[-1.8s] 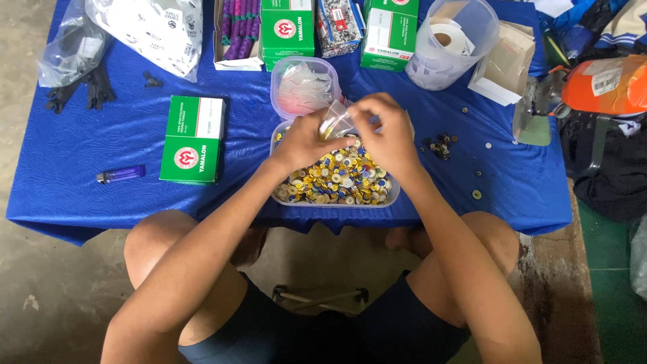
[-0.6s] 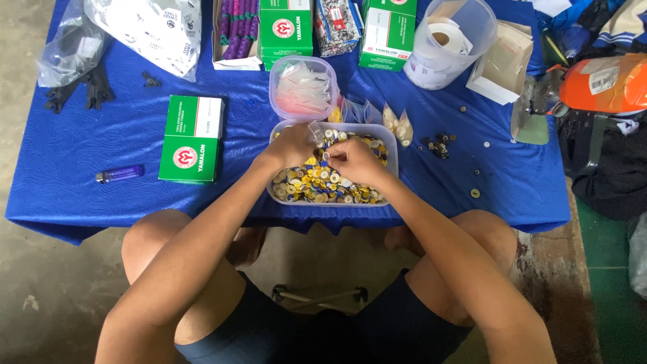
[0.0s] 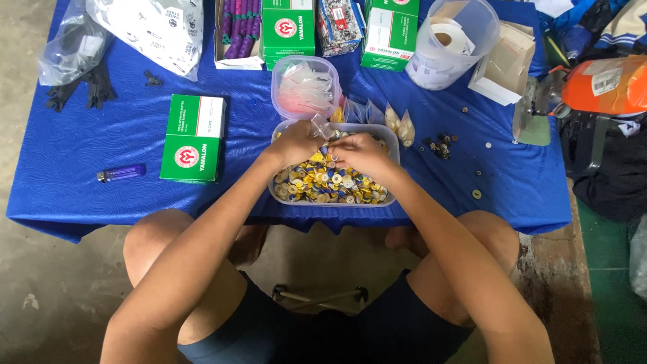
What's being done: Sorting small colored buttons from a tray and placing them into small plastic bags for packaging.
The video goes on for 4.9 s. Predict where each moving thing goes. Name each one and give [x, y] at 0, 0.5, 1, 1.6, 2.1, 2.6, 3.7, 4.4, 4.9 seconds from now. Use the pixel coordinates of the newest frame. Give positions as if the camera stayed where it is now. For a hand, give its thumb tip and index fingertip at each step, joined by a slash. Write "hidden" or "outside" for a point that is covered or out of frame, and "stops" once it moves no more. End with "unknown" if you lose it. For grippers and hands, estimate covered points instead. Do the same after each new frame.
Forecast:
small clear plastic bag: [321, 127] [321, 125] [323, 126] [332, 141] [330, 136] [332, 138] [323, 100] [319, 132] [322, 136]
left hand: [329, 141]/[325, 139] [328, 138]/[324, 139] [326, 141]/[323, 131] [342, 155]/[335, 137] [340, 149]/[329, 136] [340, 151]/[330, 138] [340, 95]/[324, 122] [330, 143]/[315, 149] [335, 152]/[317, 154]
right hand: [330, 151]/[328, 146] [323, 154]/[326, 148] [334, 148]/[332, 142] [347, 140]/[342, 134] [354, 135]/[348, 128] [355, 137]/[347, 127] [341, 154]/[339, 149] [325, 159]/[318, 152] [329, 168]/[324, 161]

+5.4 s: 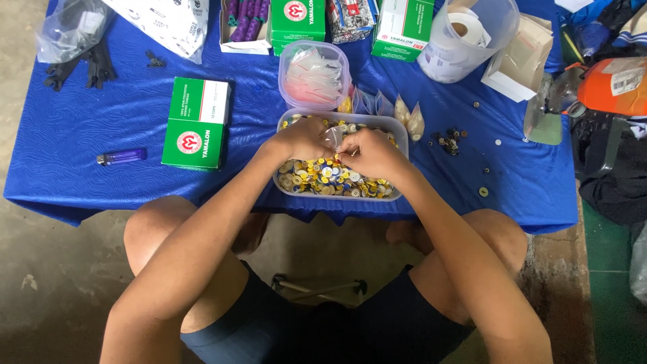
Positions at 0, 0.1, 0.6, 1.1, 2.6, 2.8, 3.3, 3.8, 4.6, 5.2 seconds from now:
small clear plastic bag: [332, 138] [331, 137] [334, 148] [333, 150] [336, 150] [337, 150] [334, 136] [330, 119] [334, 114] [345, 125]
left hand: [334, 156]/[323, 148] [332, 156]/[321, 147] [331, 182]/[328, 160] [327, 165]/[323, 157] [328, 157]/[324, 150] [332, 159]/[326, 148] [333, 152]/[331, 150] [331, 133]/[336, 132] [331, 131]/[347, 107] [360, 138]/[352, 129]
right hand: [341, 157]/[338, 152] [342, 155]/[337, 153] [347, 151]/[345, 147] [345, 165]/[342, 163] [343, 164]/[341, 162] [344, 159]/[342, 160] [341, 153]/[338, 147] [347, 136]/[344, 129] [345, 131]/[344, 123] [361, 123]/[349, 112]

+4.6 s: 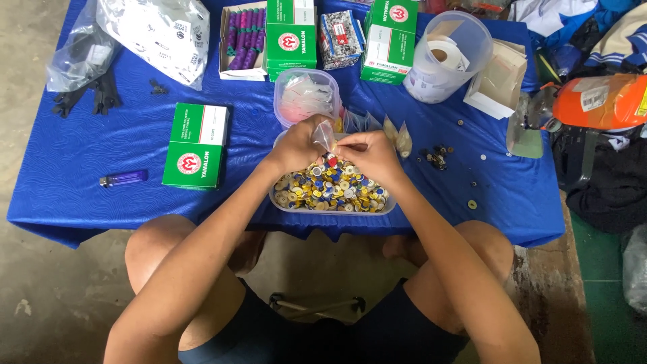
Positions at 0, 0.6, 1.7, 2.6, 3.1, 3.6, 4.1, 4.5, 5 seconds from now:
small clear plastic bag: [325, 134] [335, 144] [321, 113] [311, 102] [319, 120] [325, 148] [336, 162] [335, 164] [329, 149]
left hand: [322, 150]/[337, 128] [349, 156]/[342, 147] [341, 127]/[327, 125] [337, 108]/[318, 104] [339, 137]/[323, 126] [327, 159]/[320, 155] [331, 172]/[338, 161] [329, 173]/[338, 159] [334, 156]/[331, 145]
right hand: [336, 149]/[334, 142] [350, 142]/[338, 133] [320, 193]/[318, 194] [350, 145]/[342, 142] [330, 176]/[328, 177] [344, 163]/[338, 157] [372, 169]/[374, 166] [373, 165]/[371, 162] [361, 163]/[361, 161]

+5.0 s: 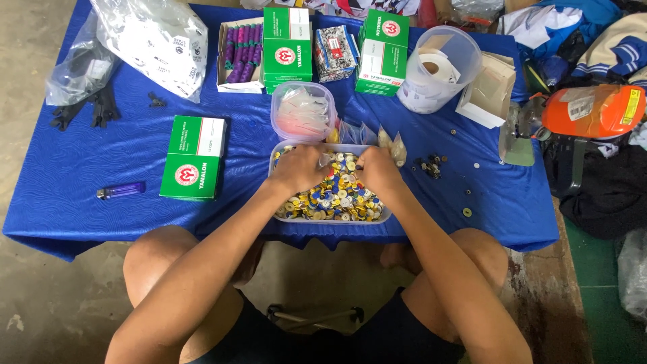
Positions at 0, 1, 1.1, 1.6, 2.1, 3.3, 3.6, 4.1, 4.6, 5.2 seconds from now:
small clear plastic bag: [326, 160] [332, 167] [335, 167] [343, 166] [334, 170] [311, 152] [303, 158] [316, 171] [311, 184] [315, 191]
yellow button: hidden [342, 159] [343, 157] [355, 157] [368, 157] hidden hidden hidden hidden hidden
left hand: [330, 167]/[327, 156] [353, 171]/[336, 167] [353, 171]/[338, 168] [358, 168]/[349, 161] [352, 169]/[343, 170] [329, 147]/[323, 163] [310, 141]/[315, 179] [321, 179]/[316, 166] [311, 186]/[322, 177] [315, 200]/[324, 187]
right hand: [357, 173]/[358, 171] [350, 163]/[339, 151] [351, 160]/[339, 150] [359, 158]/[337, 151] [380, 157]/[368, 144] [359, 175]/[355, 169] [350, 173]/[349, 167] [329, 205]/[329, 186] [349, 177]/[337, 165] [331, 202]/[330, 195]

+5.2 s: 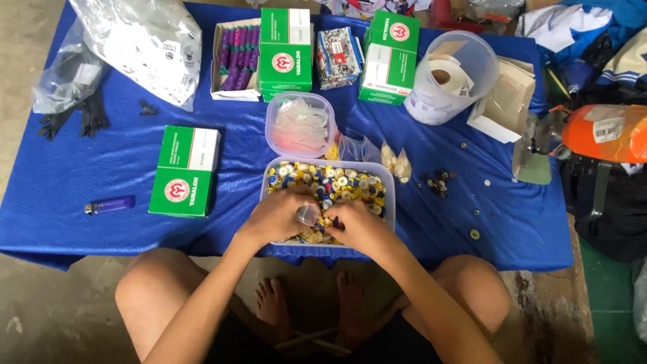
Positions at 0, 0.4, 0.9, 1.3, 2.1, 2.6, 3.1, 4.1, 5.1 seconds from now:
yellow button: hidden [324, 220] [325, 212] [326, 208] [325, 213] [324, 213] [320, 213] [340, 194] [325, 211]
left hand: [308, 225]/[318, 210] [310, 224]/[320, 210] [311, 218]/[320, 207] [326, 218]/[329, 203] [322, 217]/[329, 210] [319, 214]/[332, 203] [316, 211]/[328, 203] [329, 219]/[325, 197] [332, 221]/[327, 204]
right hand: [325, 227]/[325, 219] [327, 223]/[322, 216] [330, 218]/[322, 205] [332, 210]/[324, 200] [331, 211]/[324, 199] [331, 214]/[322, 200] [330, 212]/[322, 197] [340, 197]/[339, 186] [338, 208]/[322, 199]

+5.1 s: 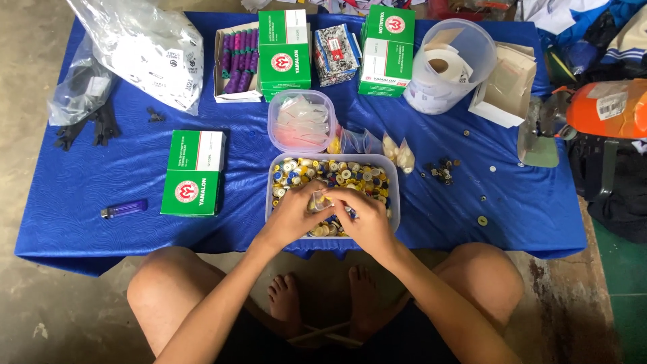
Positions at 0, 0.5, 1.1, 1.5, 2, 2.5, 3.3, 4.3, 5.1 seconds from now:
small clear plastic bag: [319, 201] [320, 201] [303, 187] [304, 206] [313, 209] [311, 199] [318, 205] [308, 201] [318, 208]
left hand: [334, 212]/[329, 196] [335, 215]/[332, 194] [318, 180]/[318, 176] [311, 214]/[309, 206] [308, 215]/[319, 204] [309, 205]/[320, 187] [307, 211]/[327, 193] [315, 206]/[326, 191] [307, 217]/[328, 197]
right hand: [338, 197]/[322, 189] [336, 200]/[333, 190] [348, 190]/[344, 179] [340, 208]/[336, 200] [340, 209]/[336, 198] [346, 199]/[337, 189] [339, 205]/[335, 203] [329, 206]/[326, 192] [344, 206]/[337, 202]

